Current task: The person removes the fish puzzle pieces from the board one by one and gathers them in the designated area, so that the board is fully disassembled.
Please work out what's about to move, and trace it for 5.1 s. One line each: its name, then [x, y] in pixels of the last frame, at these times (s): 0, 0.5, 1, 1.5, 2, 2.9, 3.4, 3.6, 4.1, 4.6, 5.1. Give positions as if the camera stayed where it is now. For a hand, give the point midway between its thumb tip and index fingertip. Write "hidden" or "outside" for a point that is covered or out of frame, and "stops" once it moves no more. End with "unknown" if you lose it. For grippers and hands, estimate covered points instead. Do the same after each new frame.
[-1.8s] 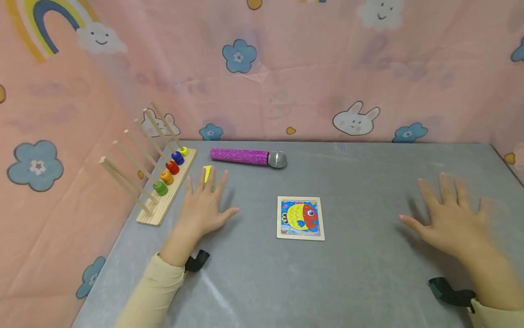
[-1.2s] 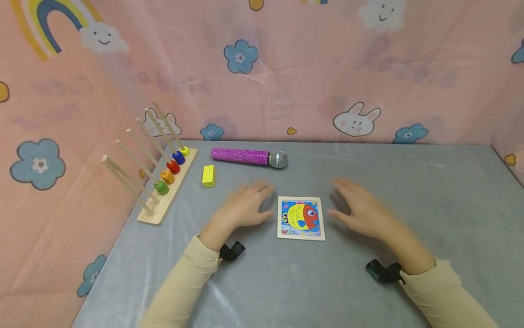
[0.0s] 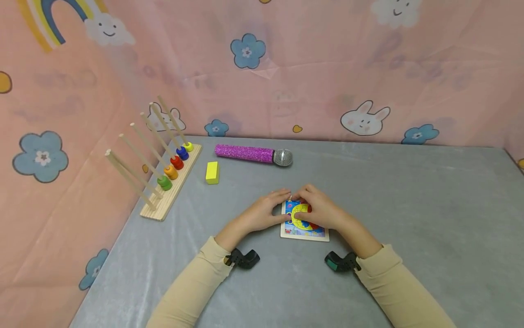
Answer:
blue corner puzzle piece with pink spot: [292, 206] [292, 206] [291, 205] [292, 205] [295, 204] [314, 195] [354, 187] [364, 186] [371, 187] stops
right hand: [299, 207] [300, 207] [300, 206] [300, 205] [302, 203] [322, 193] [362, 184] [372, 183] [377, 186] [379, 184] [366, 182]

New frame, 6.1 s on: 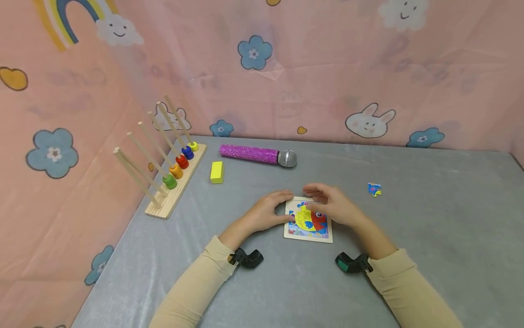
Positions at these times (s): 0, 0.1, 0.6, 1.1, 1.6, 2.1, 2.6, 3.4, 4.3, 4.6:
yellow, red and blue edge puzzle piece: [305, 206] [305, 206] [305, 206] [307, 207] [307, 208] [308, 206] [308, 207] [310, 203] [355, 197] [382, 193]
right hand: [311, 196] [310, 198] [308, 208] [308, 210] [308, 208] [311, 206] [313, 205] [316, 203] [360, 196] [388, 192]

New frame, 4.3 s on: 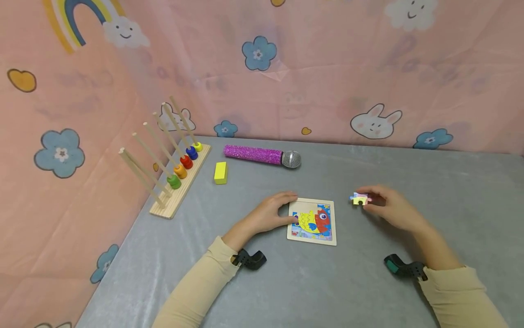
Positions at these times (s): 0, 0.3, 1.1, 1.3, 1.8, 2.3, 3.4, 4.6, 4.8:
yellow, red and blue edge puzzle piece: [359, 199] [388, 196] [409, 196] stops
right hand: [365, 198] [393, 194] [415, 194] [415, 194] [415, 191] [388, 191] [325, 206] [325, 215] [326, 211]

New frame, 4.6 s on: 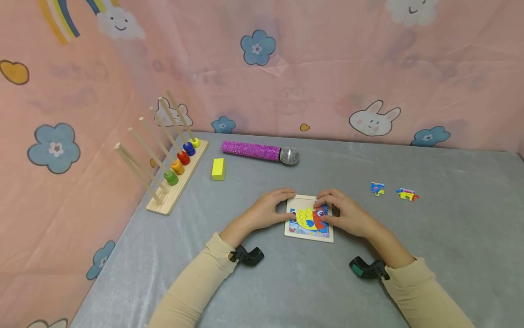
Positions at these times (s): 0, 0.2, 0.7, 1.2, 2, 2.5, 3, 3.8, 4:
blue and red corner puzzle piece with fish eye: [322, 209] [322, 207] [322, 207] [324, 206] [342, 195] [389, 193] [425, 196] stops
right hand: [323, 213] [324, 209] [326, 205] [328, 203] [346, 193] [393, 190] [428, 194] [434, 193] [435, 192]

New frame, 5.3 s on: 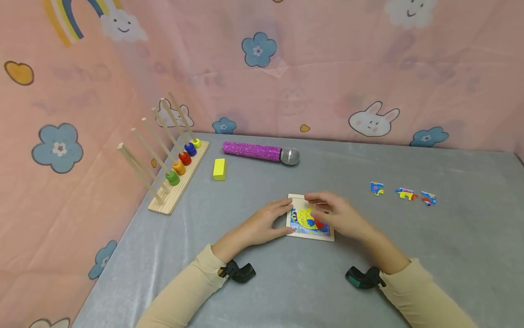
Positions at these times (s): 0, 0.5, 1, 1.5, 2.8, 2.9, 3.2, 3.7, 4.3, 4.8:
yellow and blue fish-tail puzzle piece: [297, 215] [297, 215] [298, 216] [299, 216] [300, 215] [301, 214] [309, 210] [351, 206] [378, 205] [379, 205]
right hand: [314, 204] [305, 211] [301, 215] [302, 215] [304, 213] [305, 212] [313, 209] [353, 204] [382, 204] [382, 204]

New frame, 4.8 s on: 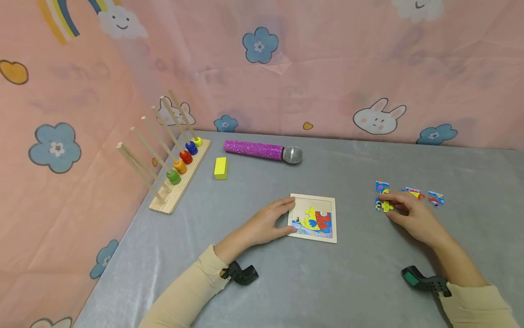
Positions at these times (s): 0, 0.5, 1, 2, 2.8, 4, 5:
yellow puzzle piece with blue fin: [312, 217] [312, 217] [312, 217] [312, 217] [312, 217] [311, 216] [356, 208]
right hand: [388, 205] [388, 202] [380, 201] [319, 211] [319, 215] [321, 212] [363, 205]

